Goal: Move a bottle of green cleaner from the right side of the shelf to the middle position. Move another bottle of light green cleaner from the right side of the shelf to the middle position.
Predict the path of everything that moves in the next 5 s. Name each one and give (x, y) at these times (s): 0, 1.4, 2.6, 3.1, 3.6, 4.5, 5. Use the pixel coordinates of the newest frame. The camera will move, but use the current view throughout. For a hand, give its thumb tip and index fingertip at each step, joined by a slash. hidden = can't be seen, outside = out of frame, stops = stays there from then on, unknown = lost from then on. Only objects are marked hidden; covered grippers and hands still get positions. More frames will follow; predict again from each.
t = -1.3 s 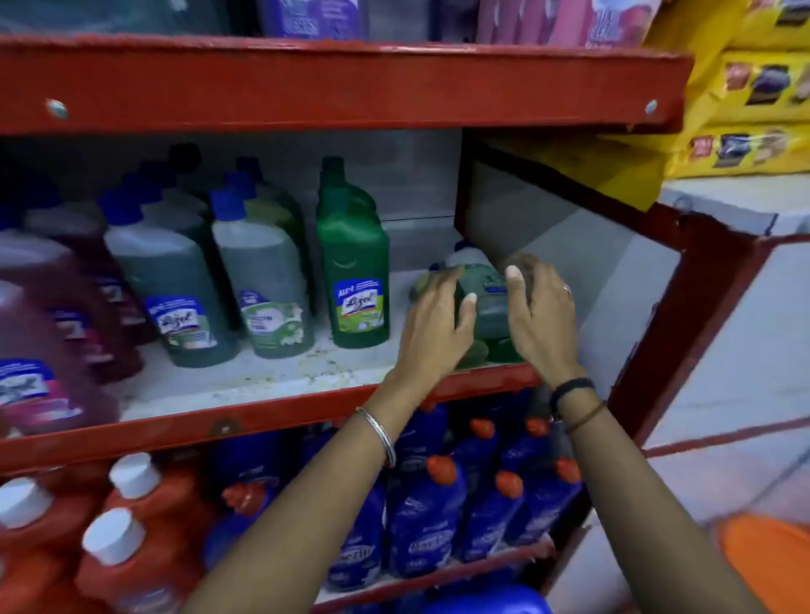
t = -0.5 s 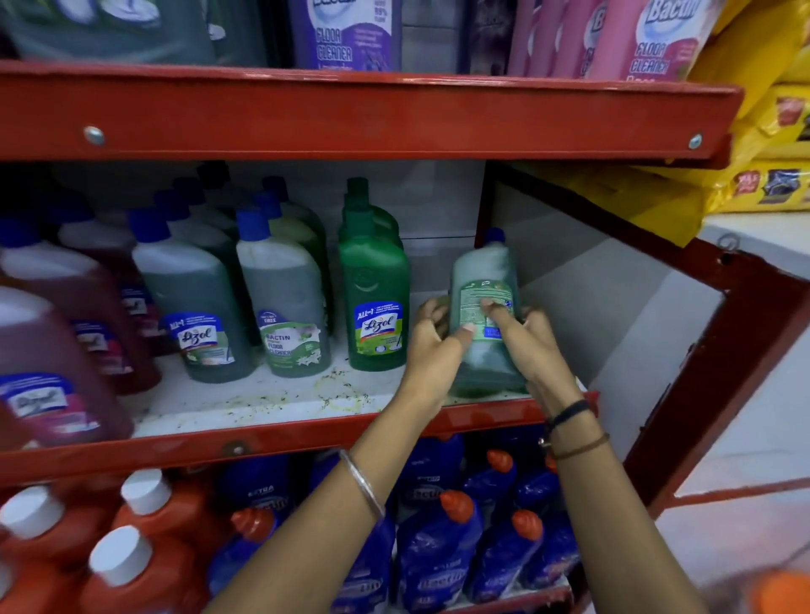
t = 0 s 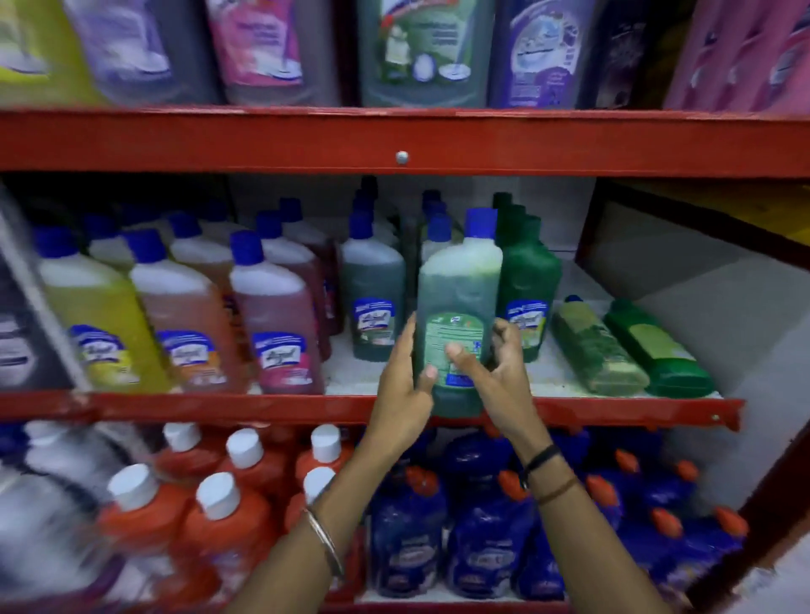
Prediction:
grey-green Lizol bottle with blue cap: (457, 317) (375, 317) stops
light green Bactin bottle with blue cap: (597, 348) (597, 348) (593, 334) (596, 333) (535, 304) (472, 312) (450, 315)
left hand: (435, 368)/(421, 312) (361, 382)/(352, 335) (585, 355)/(572, 350) (603, 347)/(593, 343) (515, 360)/(510, 320) (435, 383)/(454, 350) (436, 383)/(413, 324)
right hand: (446, 348)/(474, 323) (381, 341)/(384, 315) (612, 343)/(618, 337) (601, 334)/(613, 337) (531, 359)/(537, 310) (453, 342)/(466, 325) (461, 342)/(463, 317)

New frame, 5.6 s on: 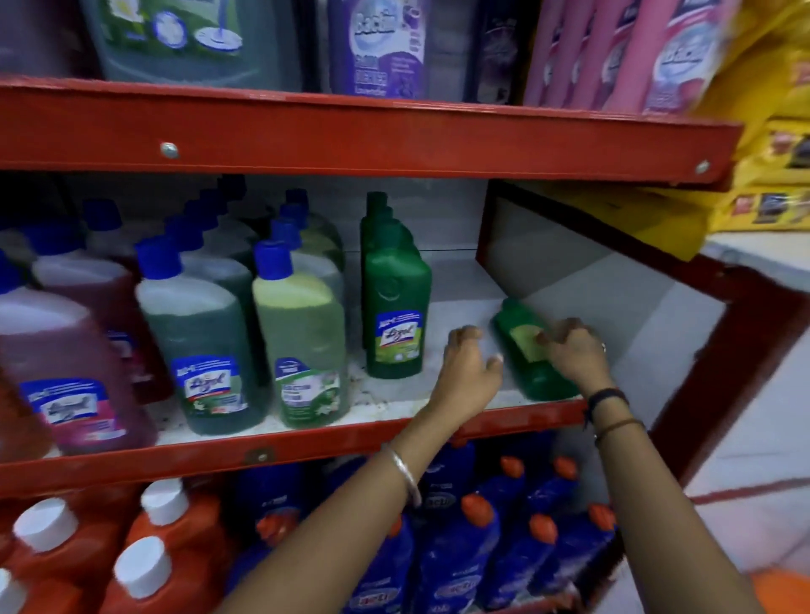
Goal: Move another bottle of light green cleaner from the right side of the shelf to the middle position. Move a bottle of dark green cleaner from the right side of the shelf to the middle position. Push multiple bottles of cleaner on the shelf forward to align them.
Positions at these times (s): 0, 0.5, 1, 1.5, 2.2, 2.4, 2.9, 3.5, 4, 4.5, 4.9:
dark green Lizol bottle with green cap: (533, 351) (527, 337) (422, 317) (413, 331) (406, 330) (409, 330) (411, 333) stops
left hand: (495, 357)/(483, 337) (526, 344)/(520, 345) (424, 370)/(402, 334) (392, 395)/(393, 359) (386, 413)/(368, 343) (379, 425)/(369, 344) (385, 441)/(373, 349) (299, 397)/(269, 359) (278, 392)/(265, 355) (214, 430)/(200, 380) (199, 426)/(157, 360)
right hand: (537, 333)/(554, 333) (528, 325)/(527, 342) (433, 348)/(440, 318) (418, 362)/(422, 342) (426, 352)/(419, 334) (433, 358)/(435, 337) (441, 362)/(430, 355) (363, 405)/(356, 367) (340, 405)/(351, 360) (322, 435)/(331, 390) (237, 436)/(260, 365)

